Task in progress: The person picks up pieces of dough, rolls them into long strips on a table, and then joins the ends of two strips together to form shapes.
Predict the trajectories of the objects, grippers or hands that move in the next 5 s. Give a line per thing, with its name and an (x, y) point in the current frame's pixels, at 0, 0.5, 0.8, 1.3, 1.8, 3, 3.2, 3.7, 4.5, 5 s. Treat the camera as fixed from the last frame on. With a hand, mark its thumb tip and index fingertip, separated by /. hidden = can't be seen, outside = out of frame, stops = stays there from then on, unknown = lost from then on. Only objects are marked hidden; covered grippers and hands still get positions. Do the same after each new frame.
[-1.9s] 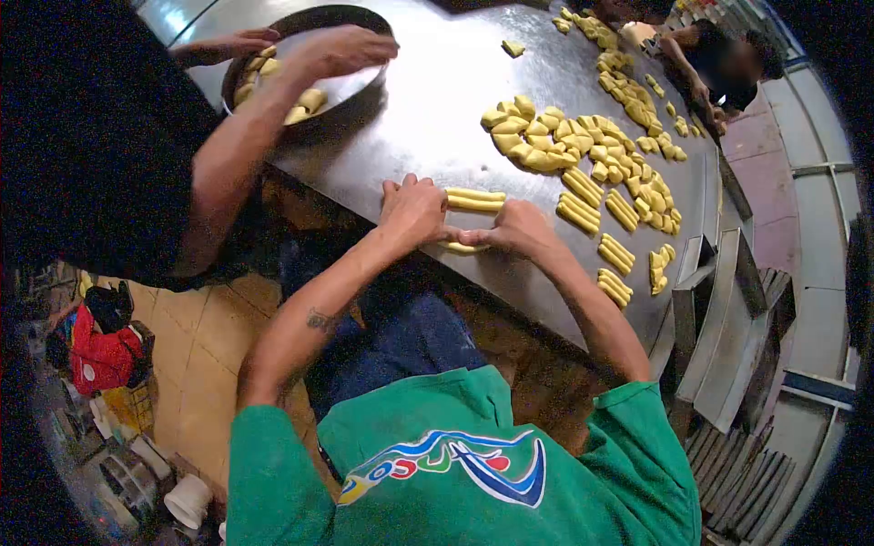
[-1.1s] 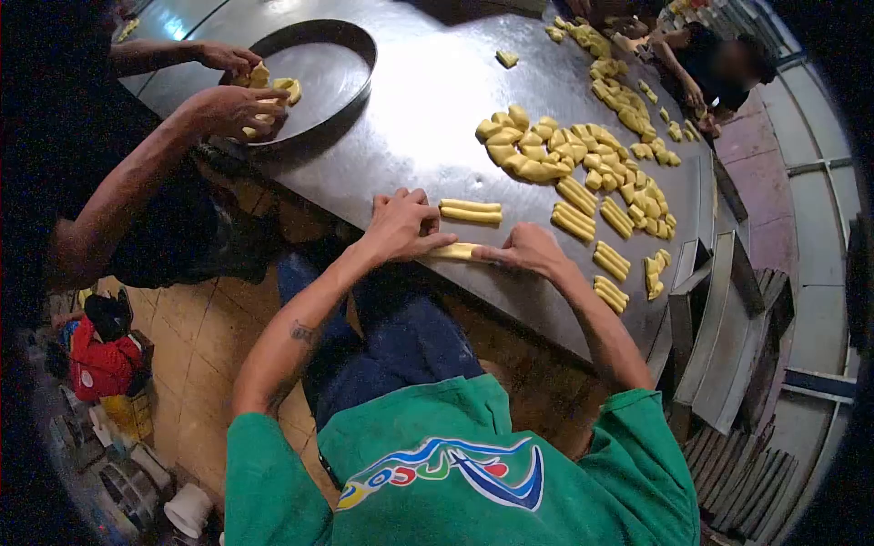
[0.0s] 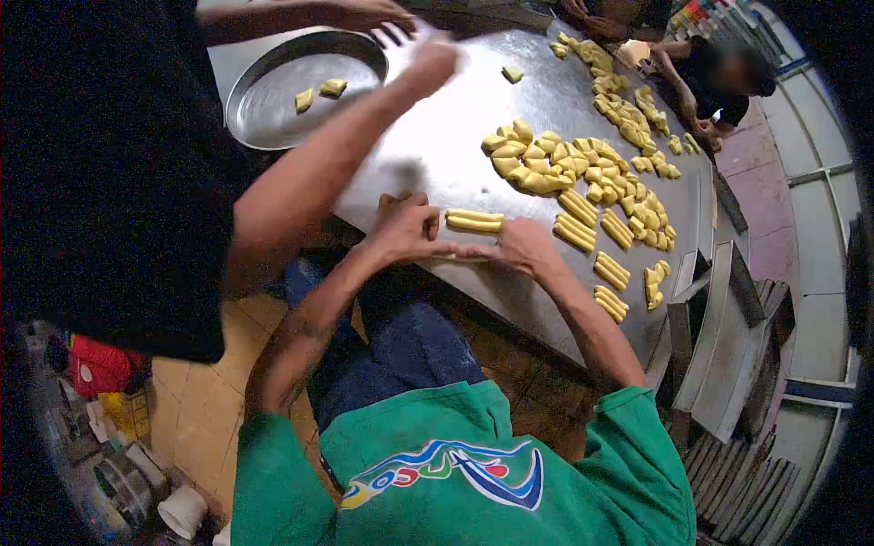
yellow dough strip: (456, 257) (462, 253) (465, 253) (470, 251) (481, 202) (477, 208) (477, 209) (478, 235) (543, 268) (607, 326)
pair of yellow dough strips: (474, 221) (474, 221) (474, 221) (474, 221) (474, 221) (476, 221) (477, 221) (477, 244) (543, 282) (604, 335)
left hand: (453, 251)/(424, 236) (449, 245)/(425, 231) (450, 240)/(427, 230) (445, 255)/(439, 244) (452, 199)/(455, 191) (469, 230)/(467, 195) (468, 228)/(462, 202) (475, 240)/(468, 224) (498, 264)/(504, 261) (479, 242)/(484, 247)
right hand: (464, 260)/(510, 244) (476, 244)/(510, 247) (481, 245)/(512, 254) (494, 252)/(500, 244) (508, 209)/(508, 200) (479, 233)/(485, 206) (482, 234)/(492, 211) (502, 239)/(505, 234) (589, 261)/(581, 256) (630, 332)/(625, 333)

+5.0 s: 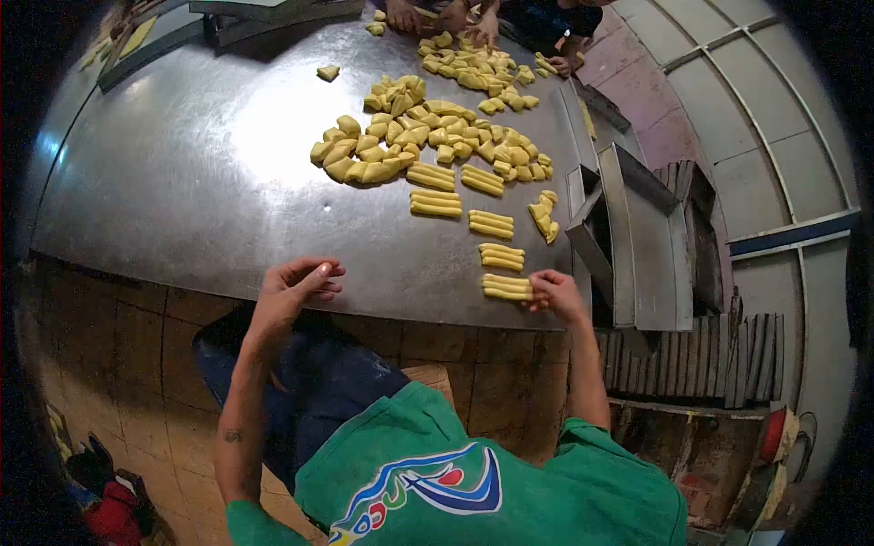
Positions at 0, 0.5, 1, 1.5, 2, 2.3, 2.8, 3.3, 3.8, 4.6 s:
small yellow dough piece: (549, 198) (549, 198) (543, 197) (462, 162) (293, 268) (303, 276) (311, 277) (332, 284) (323, 279) (323, 270)
left hand: (326, 264)/(337, 265) (314, 276)/(323, 273) (316, 283)/(323, 278) (336, 268)/(344, 265) (289, 271)/(297, 265) (298, 280)/(302, 269) (300, 282)/(306, 267) (327, 275)/(329, 275) (321, 268)/(302, 265) (322, 280)/(297, 270)
right hand: (534, 276)/(530, 278) (536, 251)/(542, 247) (545, 197)/(547, 193) (470, 168)/(466, 154) (329, 268)/(321, 250) (328, 275)/(327, 256) (329, 274)/(320, 265) (337, 269)/(342, 269) (330, 267)/(344, 257) (337, 281)/(375, 261)

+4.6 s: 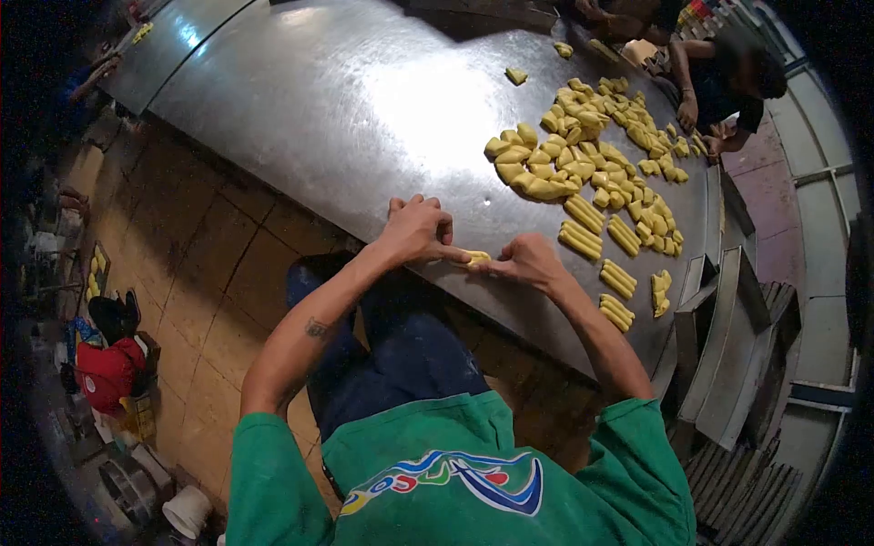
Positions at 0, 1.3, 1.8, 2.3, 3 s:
left hand: (462, 266)/(440, 246) (462, 250)/(438, 237) (461, 246)/(436, 233) (460, 245)/(436, 231) (459, 239)/(436, 223)
right hand: (475, 273)/(512, 269) (482, 262)/(526, 262) (486, 257)/(525, 262) (483, 251)/(520, 260) (477, 237)/(523, 244)

